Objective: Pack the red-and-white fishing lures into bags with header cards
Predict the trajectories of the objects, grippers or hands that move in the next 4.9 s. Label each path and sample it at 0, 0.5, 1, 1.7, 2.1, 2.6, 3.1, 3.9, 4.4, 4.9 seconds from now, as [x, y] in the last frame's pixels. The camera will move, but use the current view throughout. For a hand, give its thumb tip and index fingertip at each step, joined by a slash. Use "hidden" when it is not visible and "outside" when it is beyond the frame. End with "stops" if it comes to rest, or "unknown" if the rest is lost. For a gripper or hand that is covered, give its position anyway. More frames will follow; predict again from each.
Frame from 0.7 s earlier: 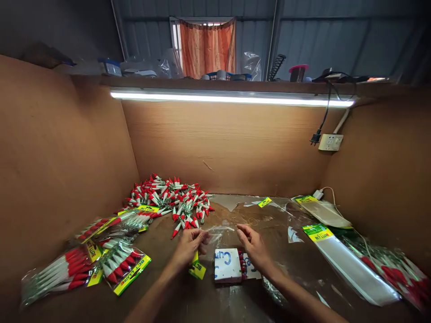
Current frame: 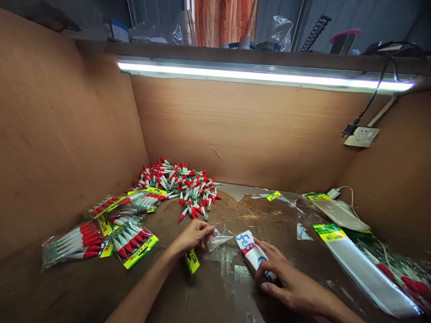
white cardboard sleeve with blue lettering: [255, 257] [258, 250] [255, 264] [257, 264] [260, 264] [259, 264] [256, 266] [254, 264] [228, 215] [253, 215]
clear bag with yellow-green header card: [205, 246] [205, 258] [211, 266] [210, 255] [210, 254] [213, 255] [220, 260] [223, 254] [239, 248] [255, 270]
bunch of red-and-white lures: [249, 249] [249, 247] [246, 264] [247, 263] [250, 262] [247, 261] [245, 252] hidden hidden [254, 272]
left hand: [218, 227]/[213, 237] [221, 241]/[211, 251] [226, 254]/[218, 256] [246, 283]/[238, 257] [234, 262]/[235, 264] [239, 264]/[238, 270] [248, 270]/[253, 270] [263, 295]/[266, 248] [241, 239]/[246, 215] [238, 240]/[257, 231]
right hand: [272, 289]/[260, 282] [278, 267]/[268, 242] [280, 282]/[263, 256] [278, 283]/[263, 253] [282, 285]/[267, 253] [279, 285]/[266, 253] [279, 290]/[262, 239] [268, 286]/[250, 246] [278, 216]/[278, 184] [264, 206]/[258, 203]

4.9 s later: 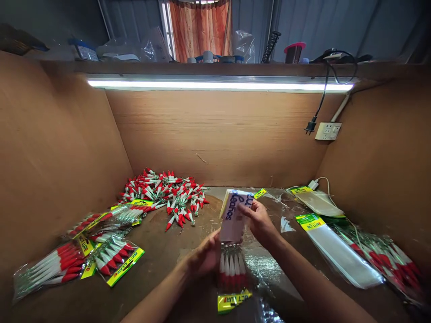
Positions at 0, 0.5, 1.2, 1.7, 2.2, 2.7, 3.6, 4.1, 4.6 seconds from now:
white cardboard sleeve with blue lettering: [234, 215] [257, 208] stops
clear bag with yellow-green header card: [232, 267] [235, 277] [236, 270] [233, 272] [240, 284] [234, 261] [240, 279] [233, 283] [232, 288]
bunch of red-and-white lures: [232, 269] [232, 273] [232, 265] [229, 267] [234, 279] [229, 257] [236, 274] [232, 277] [231, 281]
left hand: [214, 241]/[236, 230] [221, 238]/[232, 224] [229, 242]/[236, 240] [225, 233]/[231, 237] [225, 242]/[231, 250] [218, 227]/[227, 226] [228, 245]/[228, 250] [232, 264]/[236, 238] [229, 276]/[239, 254]
right hand: [238, 206]/[236, 203] [234, 218]/[232, 218] [229, 226]/[231, 232] [226, 229]/[221, 226] [228, 231]/[227, 236] [290, 189]/[290, 193] [236, 245]/[238, 246] [238, 248]/[239, 252] [249, 264]/[235, 257]

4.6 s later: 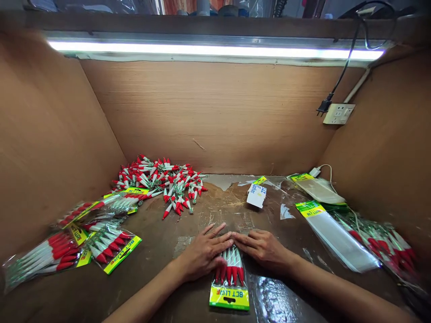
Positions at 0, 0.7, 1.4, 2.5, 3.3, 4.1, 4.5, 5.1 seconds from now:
white cardboard sleeve with blue lettering: [257, 196] [257, 196] [253, 191] [206, 240] [202, 237] stops
clear bag with yellow-green header card: [230, 272] [236, 282] [90, 209] [86, 211] stops
bunch of red-and-white lures: [230, 268] [235, 283] hidden hidden hidden hidden hidden hidden
red-and-white fishing lure: hidden hidden hidden [199, 184] [213, 231] [210, 241] stops
red-and-white fishing lure: hidden hidden hidden hidden hidden hidden [194, 173] [219, 219]
left hand: [228, 264]/[237, 243] [231, 263]/[230, 251] [133, 201]/[117, 187] [193, 262]/[199, 222] [196, 251]/[199, 217] [195, 257]/[197, 216] [195, 260]/[199, 218] [195, 254]/[197, 216]
right hand: [248, 252]/[234, 245] [261, 256]/[249, 247] [255, 198]/[249, 194] [201, 190]/[203, 192] [217, 229]/[218, 232] unknown

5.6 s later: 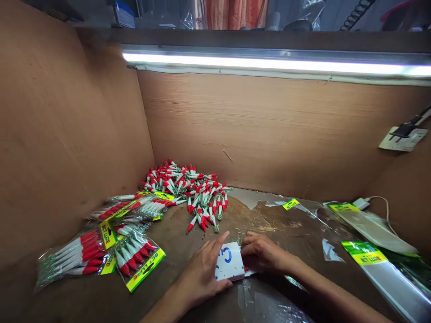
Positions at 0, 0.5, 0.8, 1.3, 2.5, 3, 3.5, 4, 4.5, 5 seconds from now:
white cardboard sleeve with blue lettering: [231, 262] [236, 261] [237, 263] [236, 260] [235, 263] [235, 263] [238, 266] [239, 268] [249, 266] [251, 267]
red-and-white fishing lure: [246, 269] [245, 270] [247, 271] [246, 269] [246, 275] [246, 275] [250, 279] [252, 279] [262, 283] [269, 285]
red-and-white fishing lure: [248, 251] [243, 259] [244, 261] [244, 259] [244, 265] [244, 265] [249, 269] [250, 269] [261, 274] [267, 274]
red-and-white fishing lure: hidden [227, 199] [235, 184] [253, 240] [243, 259] hidden hidden hidden [261, 266] [259, 268]
red-and-white fishing lure: hidden hidden hidden hidden [211, 178] [226, 167] [245, 209] [239, 225] [278, 235] [265, 258]
red-and-white fishing lure: hidden hidden hidden hidden hidden [224, 175] [239, 211] [239, 238] [228, 227] [228, 227]
left hand: [225, 285]/[228, 235] [226, 284]/[228, 235] [227, 287]/[229, 236] [226, 282]/[229, 234] [226, 291]/[228, 236] [227, 293]/[229, 237] [228, 290]/[232, 238] [229, 257]/[222, 229] [230, 281]/[239, 243] [235, 283]/[243, 245]
right hand: [245, 265]/[245, 269] [222, 194]/[224, 193] [230, 186]/[230, 187] [262, 243]/[261, 242] [210, 176]/[212, 172] [234, 169]/[231, 168] [253, 212]/[249, 208] [250, 230]/[245, 222] [289, 241]/[280, 234] [269, 261]/[266, 257]

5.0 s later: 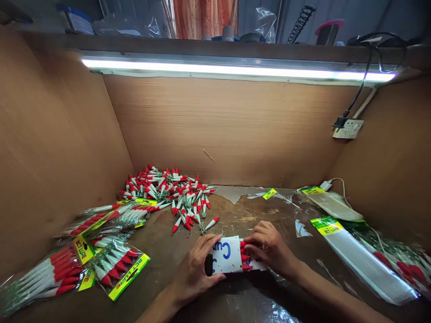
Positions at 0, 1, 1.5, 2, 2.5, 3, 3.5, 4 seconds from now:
white cardboard sleeve with blue lettering: [231, 255] [227, 263] [229, 264] [227, 260] [227, 260] [229, 260] [233, 256] [244, 255]
red-and-white fishing lure: [246, 267] [239, 275] [239, 276] [239, 273] [240, 272] [242, 271] [246, 266] [257, 266]
red-and-white fishing lure: [245, 258] [238, 265] [239, 267] [238, 264] [239, 264] [240, 262] [244, 258] [255, 259]
red-and-white fishing lure: [238, 254] [237, 258] [238, 260] [237, 257] [238, 258] [240, 257] [242, 252] [253, 252]
red-and-white fishing lure: [243, 245] [236, 253] [237, 254] [237, 252] [238, 252] [239, 251] [241, 247] [253, 247]
red-and-white fishing lure: [211, 223] [210, 225] [209, 220] [248, 244] [237, 246] [238, 245] [241, 242] [253, 243]
left hand: [218, 272]/[223, 237] [215, 282]/[220, 244] [215, 283]/[220, 244] [214, 278]/[219, 242] [216, 279]/[221, 244] [219, 278]/[223, 247] [224, 272]/[226, 246] [235, 267]/[236, 239]
right hand: [247, 246]/[244, 244] [220, 220]/[219, 220] [211, 222]/[210, 222] [260, 243]/[254, 245] [238, 246]/[238, 245] [242, 246]/[237, 231] [307, 241]/[308, 227] [354, 244]/[347, 238]

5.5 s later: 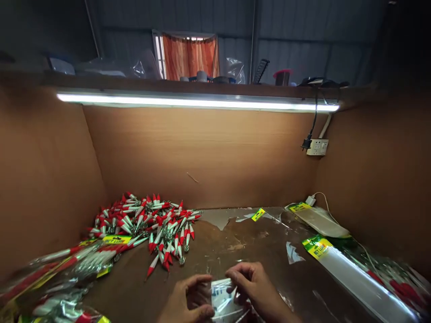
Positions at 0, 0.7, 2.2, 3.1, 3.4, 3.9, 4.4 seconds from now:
white cardboard sleeve with blue lettering: [226, 298] outside [251, 320] outside outside outside [207, 258]
clear bag with yellow-green header card: [222, 301] hidden outside outside outside outside outside
right hand: [230, 268]/[229, 281] outside/[217, 305] outside/[254, 303] outside/[235, 310] outside outside [258, 261]/[255, 222]

